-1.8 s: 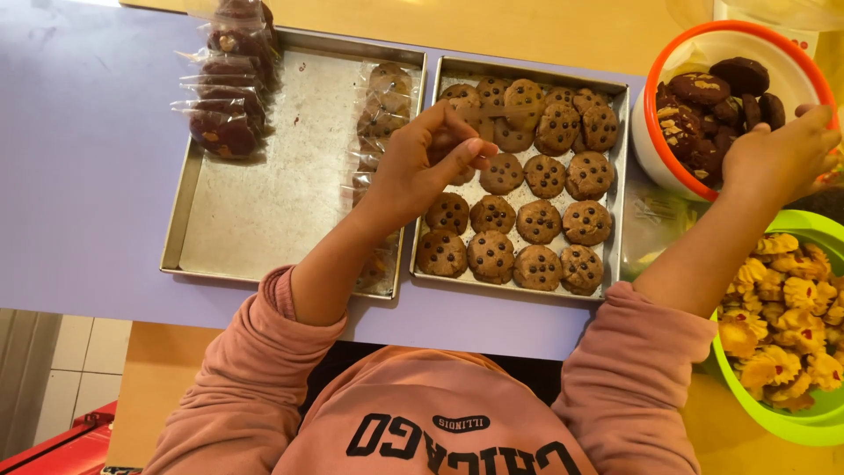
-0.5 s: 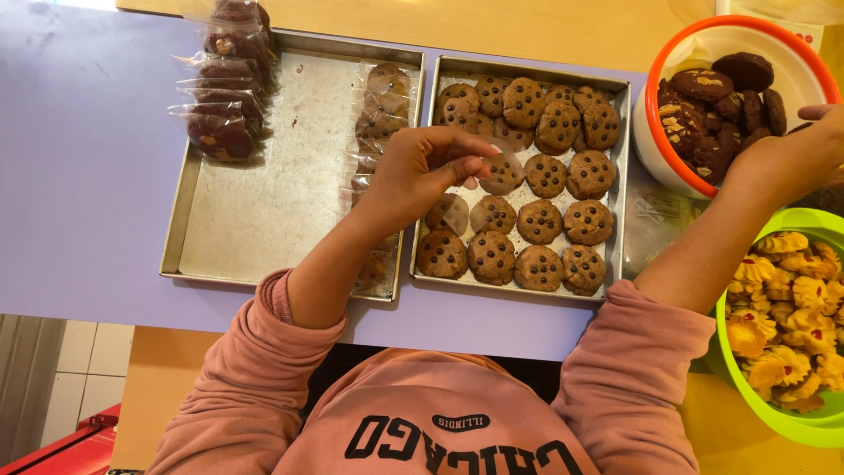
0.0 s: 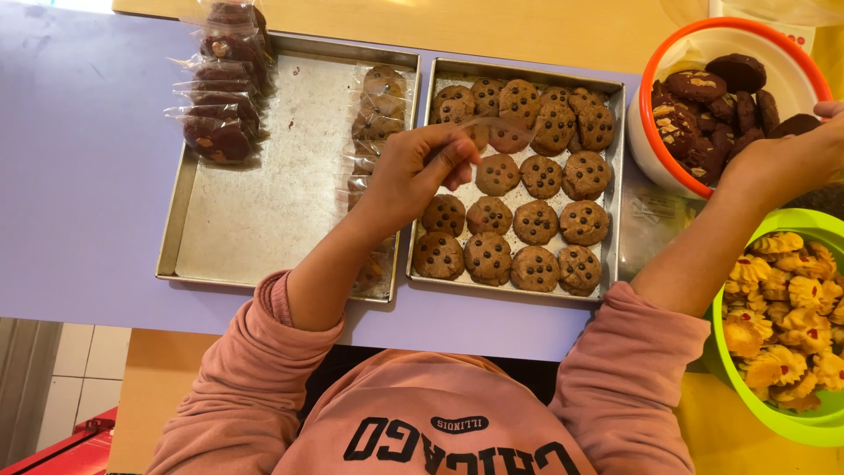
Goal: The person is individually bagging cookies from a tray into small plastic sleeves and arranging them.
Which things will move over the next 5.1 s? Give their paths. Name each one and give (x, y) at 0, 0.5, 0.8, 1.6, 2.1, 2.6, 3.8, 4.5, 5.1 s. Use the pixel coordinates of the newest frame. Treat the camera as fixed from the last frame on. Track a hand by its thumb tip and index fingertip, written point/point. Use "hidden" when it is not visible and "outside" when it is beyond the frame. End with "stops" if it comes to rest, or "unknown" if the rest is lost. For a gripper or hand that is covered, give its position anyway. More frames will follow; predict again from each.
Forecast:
dark chocolate cookie with nut pieces: (796, 129) (812, 90) (677, 80) (574, 132) (578, 124) (584, 119) (544, 150) (504, 186) (514, 168)
small clear plastic sleeve: (491, 139) (492, 176) (488, 151) (468, 133) (472, 139) (472, 146) (476, 191) (463, 199) (467, 200)
left hand: (473, 144)/(479, 170) (482, 167)/(489, 164) (479, 157)/(474, 178) (464, 141)/(468, 107) (472, 142)/(484, 126) (468, 146)/(476, 108) (493, 171)/(479, 181) (483, 162)/(476, 167) (480, 165)/(482, 167)
right hand: (809, 129)/(814, 121) (820, 93)/outside (686, 79)/(711, 55) (568, 136)/(627, 126) (570, 137)/(627, 125) (589, 131)/(644, 126) (563, 159)/(553, 138) (516, 192)/(511, 167) (527, 174)/(523, 152)

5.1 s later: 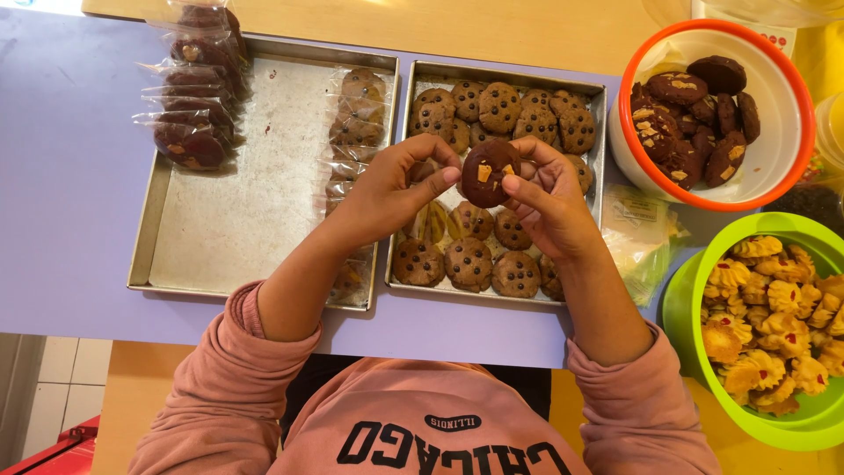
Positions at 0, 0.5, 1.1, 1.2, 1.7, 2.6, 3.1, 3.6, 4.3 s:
dark chocolate cookie with nut pieces: (491, 173) (509, 167) (508, 161) (502, 167) (486, 180) (473, 190) (464, 180) (464, 179) (453, 189)
small clear plastic sleeve: (443, 206) (451, 188) (455, 203) (456, 204) (455, 201) (449, 206) (447, 197) (453, 195) (455, 186)
left hand: (455, 170)/(457, 171) (459, 167)/(453, 179) (464, 177)/(457, 186) (465, 179)/(457, 184) (465, 176)/(452, 170) (469, 190)/(462, 146) (460, 178)/(450, 138) (468, 204)/(461, 139) (467, 197)/(459, 135)
right hand: (503, 178)/(500, 156) (528, 165)/(521, 143) (519, 169)/(522, 141) (512, 175)/(515, 145) (492, 182)/(495, 145) (482, 192)/(484, 159) (477, 194)/(489, 147) (477, 187)/(484, 154) (467, 194)/(474, 163)

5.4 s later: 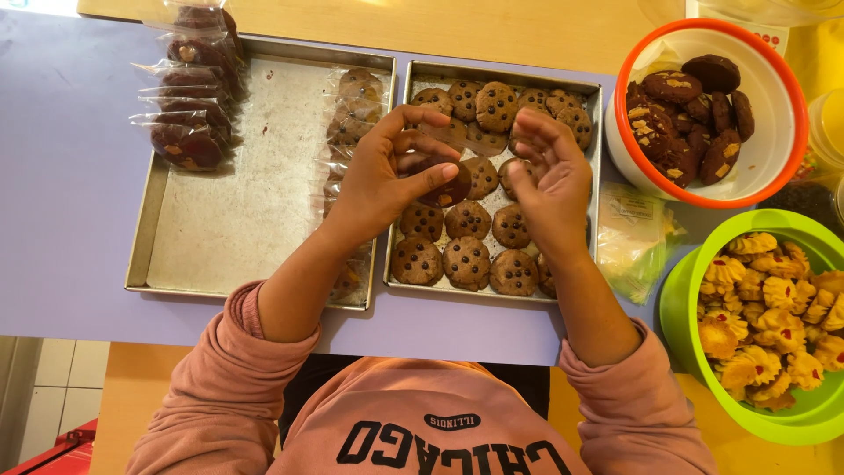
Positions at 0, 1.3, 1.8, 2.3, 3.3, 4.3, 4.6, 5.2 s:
dark chocolate cookie with nut pieces: (443, 182) (463, 165) (448, 156) (463, 166) (466, 171) (469, 168) (469, 165) (477, 183)
small clear plastic sleeve: (451, 169) (467, 161) (456, 152) (467, 160) (467, 166) (469, 166) (469, 164) (477, 183)
left hand: (457, 169)/(447, 119) (456, 158)/(453, 157) (446, 149)/(441, 154) (455, 156)/(450, 158) (444, 154)/(442, 158) (446, 163)/(429, 173) (439, 164)/(460, 170) (460, 174)/(468, 167)
right hand: (513, 155)/(517, 119) (500, 162)/(515, 143) (530, 146)/(629, 89) (483, 169)/(494, 159) (493, 157)/(494, 167) (488, 170)/(495, 191) (495, 173)/(502, 195) (510, 182)/(518, 201)

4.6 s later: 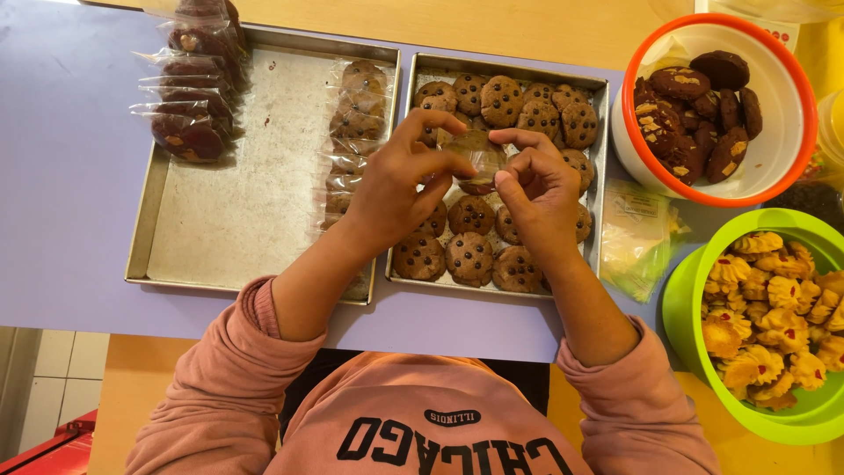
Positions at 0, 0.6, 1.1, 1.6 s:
dark chocolate cookie with nut pieces: (475, 161) (482, 179) (477, 173) (178, 138)
small clear plastic sleeve: (475, 160) (482, 179) (477, 173) (178, 137)
left hand: (445, 159)/(466, 165) (465, 169)/(473, 162) (472, 185)/(470, 175) (194, 157)/(175, 139)
right hand: (500, 169)/(508, 191) (516, 178)/(524, 197) (482, 184)/(492, 161) (529, 147)/(553, 125)

